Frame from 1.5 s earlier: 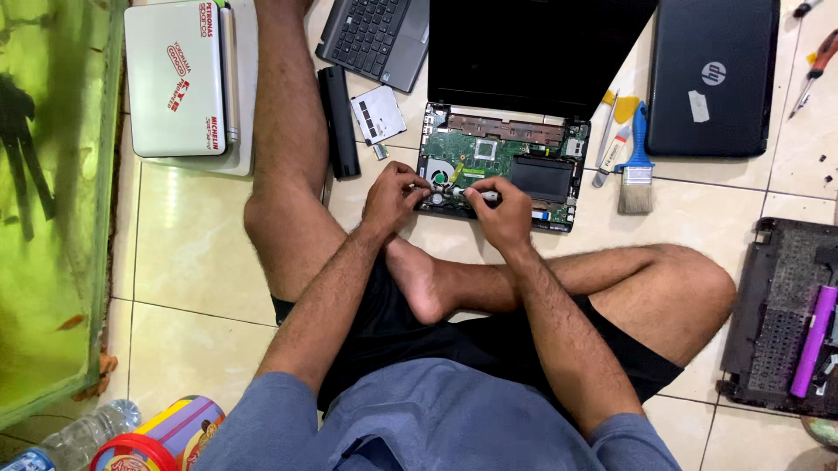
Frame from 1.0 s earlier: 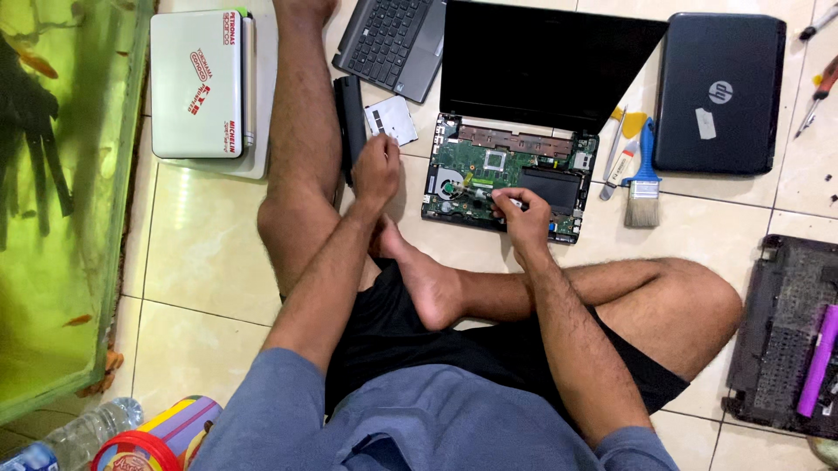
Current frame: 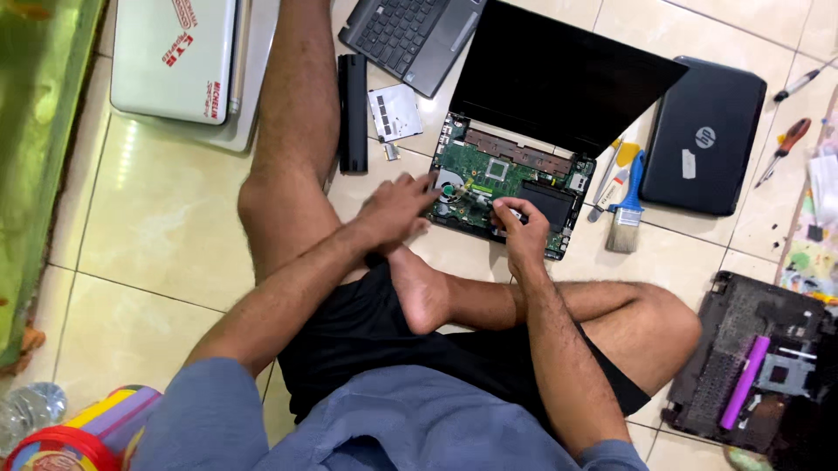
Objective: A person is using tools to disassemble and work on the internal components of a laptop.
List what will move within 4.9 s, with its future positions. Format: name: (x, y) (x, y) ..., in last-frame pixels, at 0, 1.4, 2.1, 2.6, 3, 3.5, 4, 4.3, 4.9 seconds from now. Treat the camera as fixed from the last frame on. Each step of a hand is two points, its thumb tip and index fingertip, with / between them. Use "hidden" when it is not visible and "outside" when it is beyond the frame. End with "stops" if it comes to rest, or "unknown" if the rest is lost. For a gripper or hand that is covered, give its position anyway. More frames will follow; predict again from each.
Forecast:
small black and silver screwdriver: (500, 207) (471, 171) (446, 142) (445, 142) (445, 144) (454, 157) (516, 191) (503, 191) (505, 192)
left hand: (426, 226)/(442, 196) (437, 216)/(439, 204) (435, 214)/(441, 199) (435, 198)/(441, 196) (434, 185)/(435, 185) (440, 177)/(439, 169) (444, 169)/(440, 172) (409, 116)/(403, 127) (406, 119)/(410, 116)
right hand: (495, 203)/(500, 201) (461, 168)/(467, 166) (456, 154)/(437, 160) (450, 167)/(442, 151) (453, 163)/(443, 155) (456, 167)/(456, 161) (508, 186)/(510, 182) (503, 186)/(504, 185) (504, 185)/(504, 184)

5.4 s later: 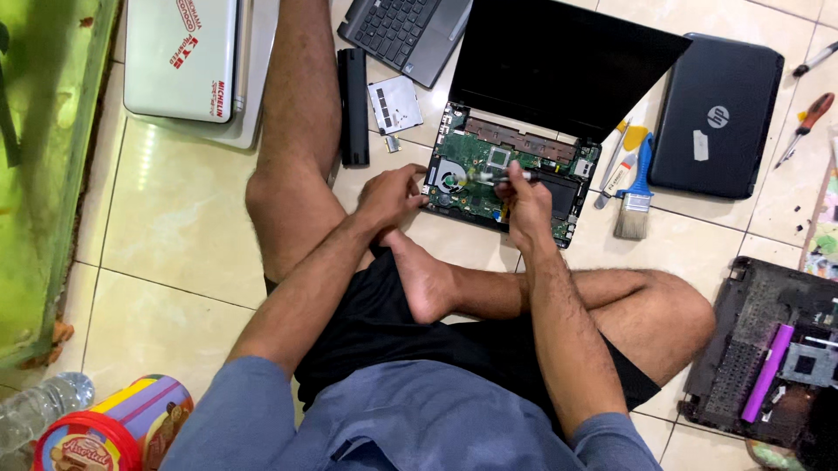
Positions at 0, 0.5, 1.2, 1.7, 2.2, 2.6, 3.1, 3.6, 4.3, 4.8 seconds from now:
small black and silver screwdriver: (505, 181) (480, 189) (490, 165) (426, 78) (474, 109) (478, 200) (486, 196) (477, 197) (421, 181) (428, 191)
laptop cooling fan with green center: (449, 178) (449, 178) (452, 157) (401, 81) (410, 88) stops
right hand: (514, 163)/(508, 174) (463, 192)/(475, 194) (463, 167)/(468, 159) (410, 90)/(409, 84) (458, 106)/(458, 109) (463, 197)/(474, 193) (471, 187)/(481, 190) (463, 191)/(473, 190) (421, 199)/(418, 195) (438, 199)/(425, 172)

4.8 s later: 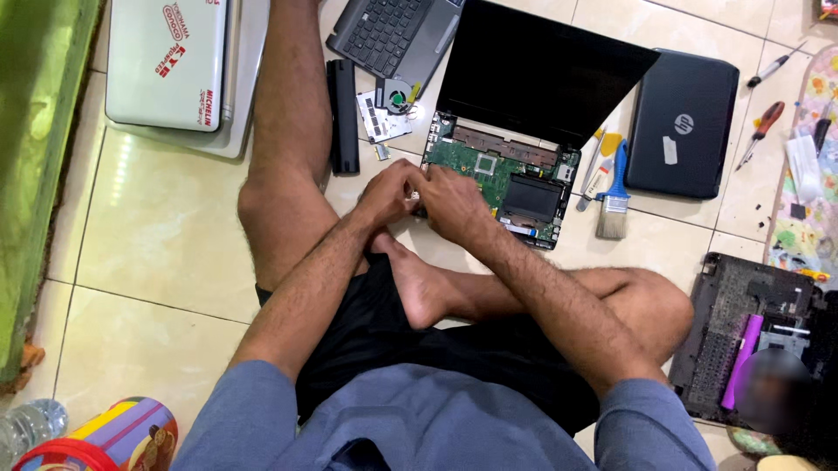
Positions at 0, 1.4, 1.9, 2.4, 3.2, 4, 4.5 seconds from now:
small black and silver screwdriver: (419, 196) (493, 184) (484, 191) (485, 192) (462, 160) (457, 156) (450, 153)
left hand: (421, 200)/(423, 182) (427, 189)/(422, 193) (400, 131)/(395, 130) (402, 130)/(401, 127) (423, 177)/(426, 152) stops
right hand: (429, 204)/(415, 178) (491, 176)/(495, 175) (488, 185)/(489, 186) (485, 185)/(487, 186) (461, 153)/(466, 151) (452, 152)/(458, 149) (445, 149)/(450, 145)

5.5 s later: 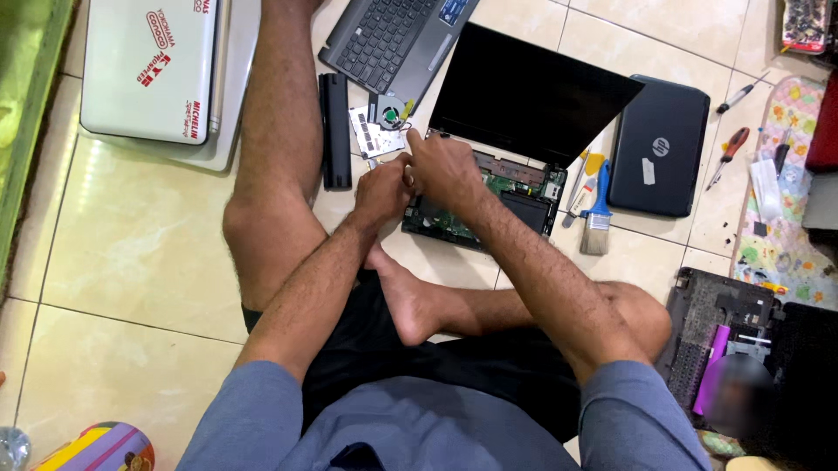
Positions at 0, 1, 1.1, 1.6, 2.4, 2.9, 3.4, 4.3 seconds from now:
small black and silver screwdriver: (414, 160) (426, 163) (426, 163) (429, 156) (480, 193) (485, 197) (483, 195) (467, 134)
left hand: (411, 189)/(412, 171) (415, 190)/(417, 169) (415, 191)/(419, 171) (416, 192)/(419, 170) (423, 174)/(424, 171) (372, 133)/(369, 133) (384, 141)/(381, 142) (416, 185)/(418, 159)
right hand: (413, 172)/(415, 150) (428, 173)/(426, 156) (421, 177)/(428, 156) (434, 172)/(433, 159) (476, 185)/(486, 186) (479, 186)/(488, 187) (475, 187)/(483, 188) (463, 130)/(468, 126)

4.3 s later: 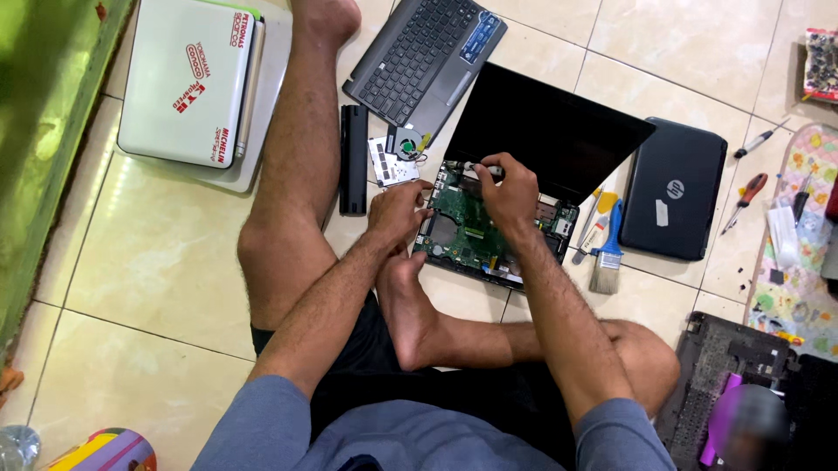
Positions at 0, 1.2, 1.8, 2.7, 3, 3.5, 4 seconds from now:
small black and silver screwdriver: (482, 169) (471, 160) (471, 160) (463, 157) (454, 159) (449, 147) (453, 143)
right hand: (478, 165)/(483, 161) (471, 156)/(478, 153) (468, 158)/(473, 154) (462, 154)/(468, 150) (454, 159)/(466, 155) (451, 138)/(449, 130) (452, 154)/(452, 143)

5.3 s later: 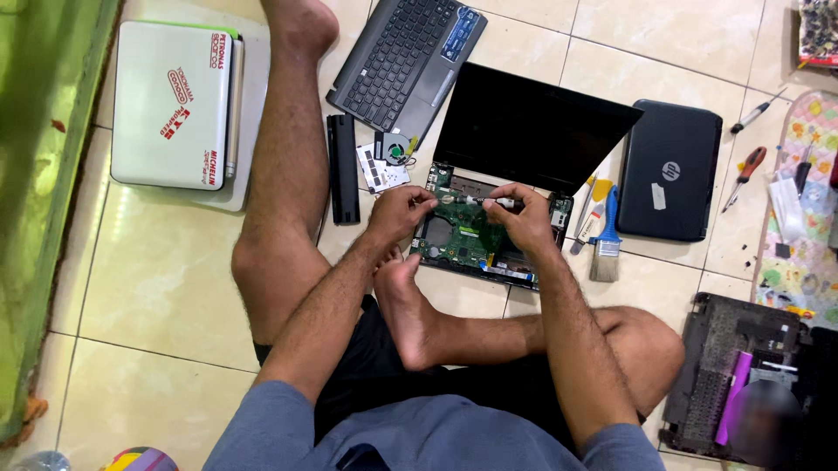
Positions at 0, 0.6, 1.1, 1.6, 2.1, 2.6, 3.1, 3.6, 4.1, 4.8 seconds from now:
small black and silver screwdriver: (490, 201) (544, 244) (513, 272) (497, 247) (527, 242) (482, 249) (472, 261) (485, 254) (489, 260) (478, 257)
left hand: (435, 201)/(436, 197) (396, 179)/(391, 177) (291, 226)/(288, 217) (307, 440)/(309, 426) outside outside (470, 270)/(471, 251) (437, 263)/(441, 239) (432, 275)/(437, 246) (447, 272)/(448, 265)
right hand: (484, 203)/(493, 193) (543, 245)/(552, 240) (503, 278)/(507, 259) (494, 255)/(504, 254) (518, 247)/(507, 258) (474, 266)/(478, 266) (471, 274)/(478, 270) (489, 268)/(495, 271) (490, 268)/(498, 278) (472, 269)/(478, 268)

